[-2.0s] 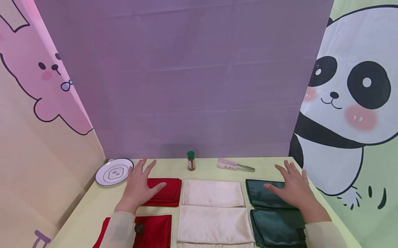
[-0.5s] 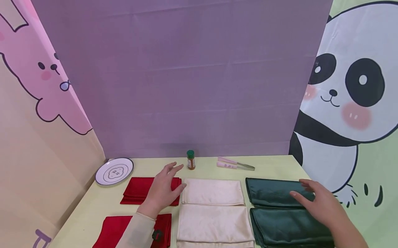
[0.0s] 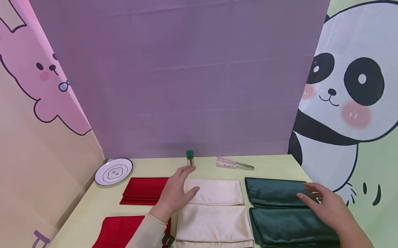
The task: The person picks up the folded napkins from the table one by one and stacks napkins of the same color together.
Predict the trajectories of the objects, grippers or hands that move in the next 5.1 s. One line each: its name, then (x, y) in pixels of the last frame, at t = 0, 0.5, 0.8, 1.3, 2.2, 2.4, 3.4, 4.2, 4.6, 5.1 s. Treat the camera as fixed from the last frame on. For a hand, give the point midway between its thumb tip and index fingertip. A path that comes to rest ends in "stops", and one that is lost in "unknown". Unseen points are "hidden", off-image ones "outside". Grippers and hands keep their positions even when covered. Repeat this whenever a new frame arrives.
dark green folded napkin: (290, 227) (290, 227) (290, 227) (290, 227) (290, 227) (290, 227) (299, 231) (297, 229) (296, 228) (294, 222)
left hand: (205, 176) (215, 178) (221, 179) (233, 184) (254, 199) (257, 201) (264, 212) (267, 206) (266, 205) (264, 202)
right hand: (304, 187) (309, 189) (313, 191) (315, 197) (318, 208) (319, 210) (319, 214) (318, 213) (321, 214) (323, 208)

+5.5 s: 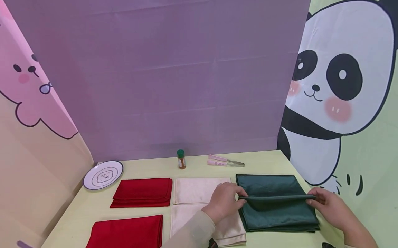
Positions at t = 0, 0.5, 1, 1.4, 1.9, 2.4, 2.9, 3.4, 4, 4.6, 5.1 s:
dark green folded napkin: (279, 213) (276, 208) (275, 200) (274, 199) (274, 203) (273, 201) (269, 194) (268, 190) (271, 187) stops
left hand: (252, 196) (250, 192) (248, 187) (248, 185) (248, 183) (250, 186) (245, 181) (244, 178) (246, 177) (249, 176) (250, 179)
right hand: (310, 197) (308, 192) (306, 185) (305, 182) (301, 183) (301, 187) (300, 183) (297, 182) (300, 181) (301, 181) (305, 186)

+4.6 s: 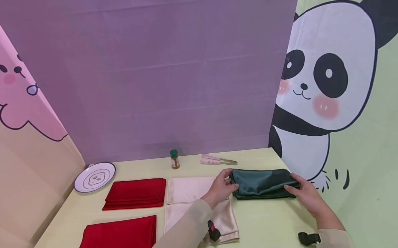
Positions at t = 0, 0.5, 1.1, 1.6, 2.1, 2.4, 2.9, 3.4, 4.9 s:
left hand: (242, 174) (242, 177) (242, 178) (242, 178) (242, 178) (239, 174) (231, 173) (221, 175) (184, 198)
right hand: (291, 177) (296, 182) (294, 181) (293, 181) (293, 180) (293, 179) (282, 174) (258, 174) (230, 188)

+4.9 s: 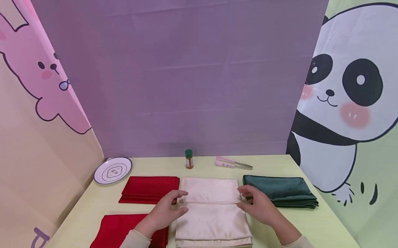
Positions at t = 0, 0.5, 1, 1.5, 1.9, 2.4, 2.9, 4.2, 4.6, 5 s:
left hand: (197, 198) (194, 203) (192, 204) (192, 207) (192, 209) (192, 212) (192, 213) (192, 201) (192, 199) (192, 197)
right hand: (244, 193) (243, 198) (244, 203) (246, 209) (247, 211) (248, 215) (250, 216) (245, 206) (245, 202) (247, 196)

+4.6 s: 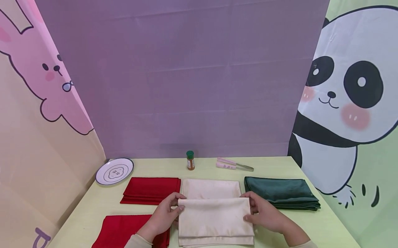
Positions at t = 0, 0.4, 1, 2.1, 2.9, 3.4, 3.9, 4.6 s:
cream folded napkin: (215, 221) (216, 218) (217, 215) (216, 208) (214, 199) (213, 190) (211, 183) (209, 182)
left hand: (194, 200) (193, 198) (195, 201) (194, 198) (194, 188) (193, 179) (191, 172) (190, 173)
right hand: (247, 203) (249, 197) (251, 195) (249, 193) (249, 187) (247, 180) (245, 173) (243, 174)

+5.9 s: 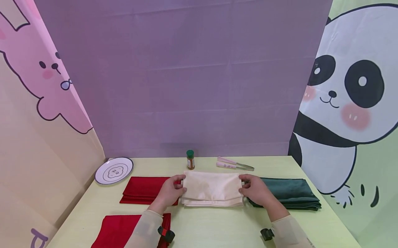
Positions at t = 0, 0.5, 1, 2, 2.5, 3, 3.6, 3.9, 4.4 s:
left hand: (194, 180) (195, 182) (196, 181) (196, 181) (190, 178) (178, 180) (160, 191) (149, 194) (132, 197)
right hand: (245, 181) (245, 183) (242, 186) (242, 186) (242, 181) (236, 176) (218, 181) (208, 185) (197, 190)

